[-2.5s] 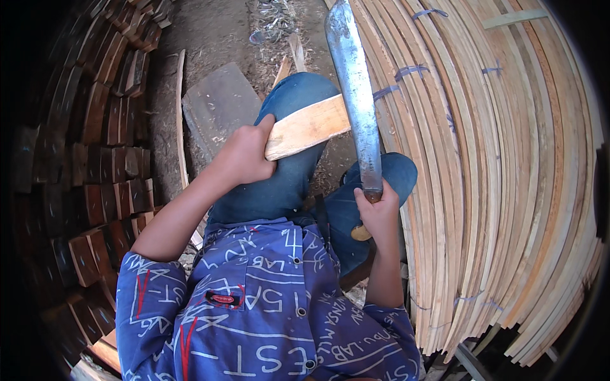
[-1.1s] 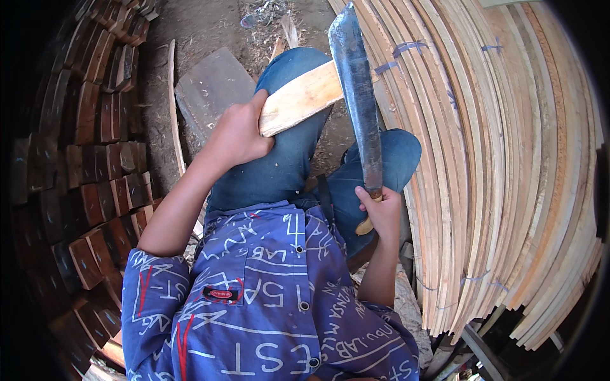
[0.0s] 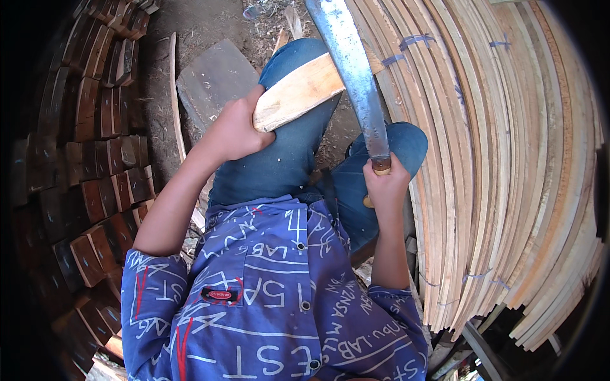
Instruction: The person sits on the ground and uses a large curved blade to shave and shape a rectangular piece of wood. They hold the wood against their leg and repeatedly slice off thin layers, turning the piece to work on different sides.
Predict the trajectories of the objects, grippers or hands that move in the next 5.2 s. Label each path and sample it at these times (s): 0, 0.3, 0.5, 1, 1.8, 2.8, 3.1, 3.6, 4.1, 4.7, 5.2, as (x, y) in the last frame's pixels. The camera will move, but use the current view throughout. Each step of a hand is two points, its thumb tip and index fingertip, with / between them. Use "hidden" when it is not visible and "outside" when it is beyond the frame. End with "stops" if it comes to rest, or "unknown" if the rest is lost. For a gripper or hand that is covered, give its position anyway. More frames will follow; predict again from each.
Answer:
large curved machete: (362, 90) (369, 84) (394, 76) (372, 87) (393, 75) (375, 71) (374, 68) (374, 68) (372, 74) (377, 73) (360, 81)
right hand: (371, 156)/(377, 158) (374, 157)/(380, 158) (378, 153)/(385, 155) (376, 161)/(382, 159) (374, 151)/(379, 151) (360, 142)/(366, 140) (371, 138)/(377, 137) (368, 138)/(373, 135) (361, 142)/(368, 138) (368, 142)/(373, 139) (371, 148)/(377, 145)

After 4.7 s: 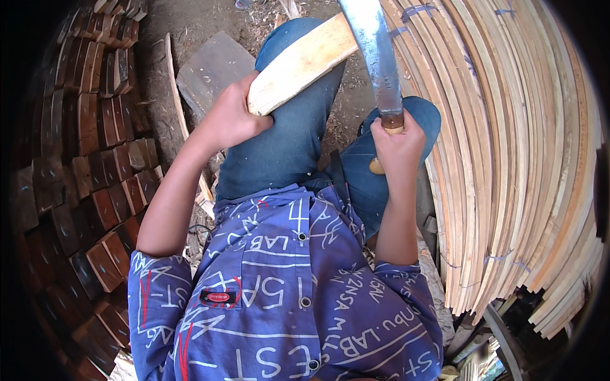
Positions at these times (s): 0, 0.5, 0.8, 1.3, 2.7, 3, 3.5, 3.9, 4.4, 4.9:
large curved machete: (377, 48) (360, 57) (359, 59) (360, 59) (286, 61) (434, 28) (292, 46) (426, 39) (298, 39) (445, 52)
left hand: (266, 115)/(268, 88) (266, 115)/(267, 89) (266, 115)/(265, 90) (267, 114)/(266, 90) (264, 117)/(247, 86) (264, 119)/(247, 89) (262, 118)/(252, 85) (262, 116)/(255, 86) (264, 115)/(254, 87) (267, 113)/(261, 83)
right hand: (375, 121)/(381, 118) (379, 128)/(386, 125) (378, 130)/(385, 128) (373, 135)/(381, 133) (367, 84)/(377, 83) (439, 76)/(445, 78) (371, 77)/(379, 71) (424, 87)/(429, 88) (374, 72)/(389, 67) (437, 99)/(439, 101)

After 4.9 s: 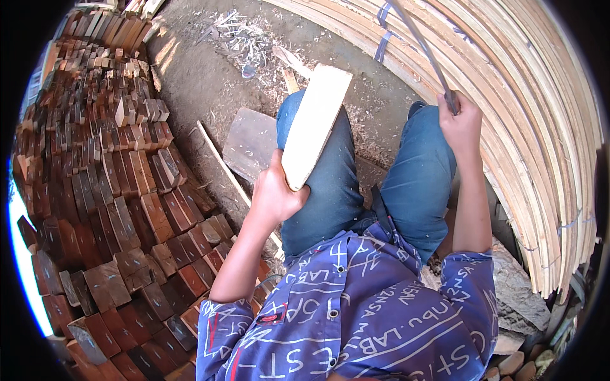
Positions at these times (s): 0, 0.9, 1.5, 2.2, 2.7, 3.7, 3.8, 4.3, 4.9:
large curved machete: (424, 46) (286, 109) (382, 48) (398, 86) (409, 88) (271, 140) (271, 145) (283, 130) (286, 121)
flat pale wood piece: (313, 129) (303, 131) (302, 130) (299, 133) (311, 145) (329, 133) (328, 136) (342, 138) (342, 139)
left hand: (298, 184)/(284, 159) (295, 183)/(287, 157) (293, 183)/(286, 159) (300, 185)/(286, 161) (303, 189)/(298, 172) (326, 169)/(321, 157) (325, 169)/(321, 157) (333, 171)/(324, 147) (332, 170)/(322, 140)
right hand: (441, 99)/(445, 100) (374, 116)/(382, 109) (444, 98)/(454, 94) (432, 142)/(443, 148) (436, 141)/(448, 143) (324, 167)/(354, 148) (328, 165)/(359, 145) (350, 163)/(380, 147) (347, 164)/(377, 154)

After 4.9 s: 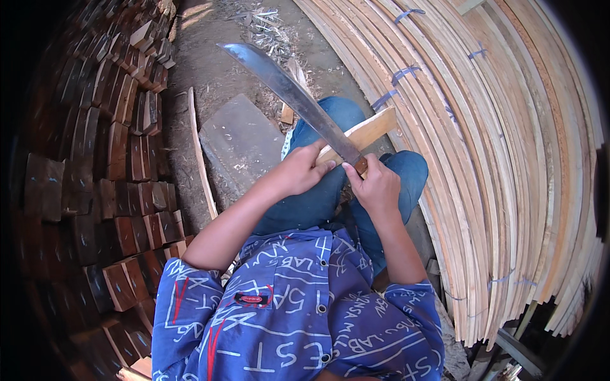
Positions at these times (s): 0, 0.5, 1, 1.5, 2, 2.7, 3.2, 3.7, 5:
large curved machete: (310, 112) (373, 100) (411, 91) (304, 123) (432, 111) (422, 115) (308, 130) (306, 127) (344, 97)
flat pale wood piece: (348, 145) (346, 148) (341, 142) (345, 145) (345, 145) (336, 138) (341, 135) (350, 137) (347, 139)
left hand: (332, 164)/(329, 140) (334, 163)/(326, 150) (325, 164)/(318, 148) (327, 166)/(321, 144) (327, 164)/(318, 157) (319, 164)/(313, 157) (325, 162)/(318, 148) (331, 162)/(324, 150) (332, 164)/(325, 158)
right hand: (343, 165)/(367, 167) (383, 160)/(394, 169) (410, 145)/(415, 160) (344, 166)/(371, 166) (425, 162)/(425, 175) (418, 151)/(422, 170) (343, 162)/(366, 161) (367, 156)/(374, 151) (381, 160)/(385, 159)

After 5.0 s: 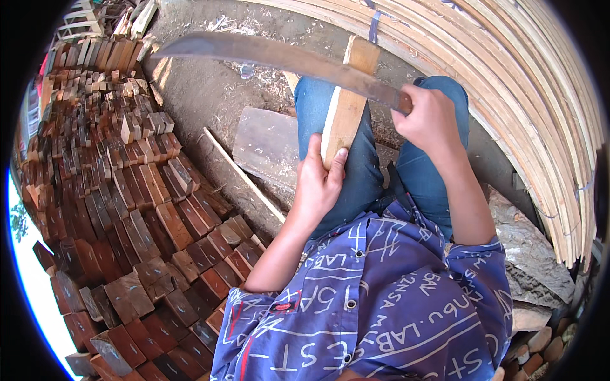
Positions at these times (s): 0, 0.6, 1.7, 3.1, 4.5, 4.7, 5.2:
large curved machete: (315, 65) (449, 22) (386, 15) (298, 90) (328, 71) (490, 20) (413, 39)
flat pale wood piece: (344, 110) (332, 110) (335, 107) (329, 109) (331, 104) (317, 109) (280, 128)
left hand: (343, 148)/(334, 143) (335, 152)/(324, 147) (332, 150)/(320, 143) (324, 147)/(314, 143) (329, 143)/(320, 144) (318, 149)/(313, 151) (290, 159)/(292, 165)
right hand: (399, 109)/(404, 103) (456, 69)/(460, 74) (429, 92)/(435, 95) (395, 123)/(403, 118) (429, 80)/(433, 72) (494, 81)/(494, 86) (444, 116)/(449, 119)

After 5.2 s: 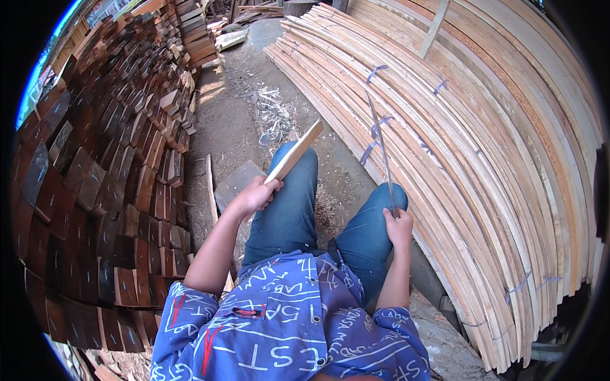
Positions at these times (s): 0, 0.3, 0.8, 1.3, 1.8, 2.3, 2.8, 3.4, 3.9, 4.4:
large curved machete: (384, 157) (345, 167) (345, 127) (314, 152) (274, 171) (286, 170) (361, 128) (280, 170) (379, 130) (350, 126)
flat pale wood piece: (286, 164) (272, 165) (304, 169) (294, 171) (298, 169) (301, 166) (291, 165) (299, 167) (300, 167) (288, 166)
left hand: (280, 185)/(276, 192) (268, 198)/(262, 196) (279, 197)/(273, 184) (270, 200)/(264, 188) (274, 201)/(266, 182) (277, 199)/(270, 181) (269, 198)/(262, 186) (276, 198)/(269, 185) (277, 195)/(270, 185) (268, 198)/(261, 187)
right hand: (386, 212)/(390, 217) (365, 215)/(373, 219) (352, 191)/(361, 199) (356, 187)/(360, 185) (328, 193)/(332, 187) (339, 196)/(343, 192) (374, 175)/(378, 179) (335, 190)/(340, 186) (384, 183)/(391, 192) (376, 168)/(380, 170)

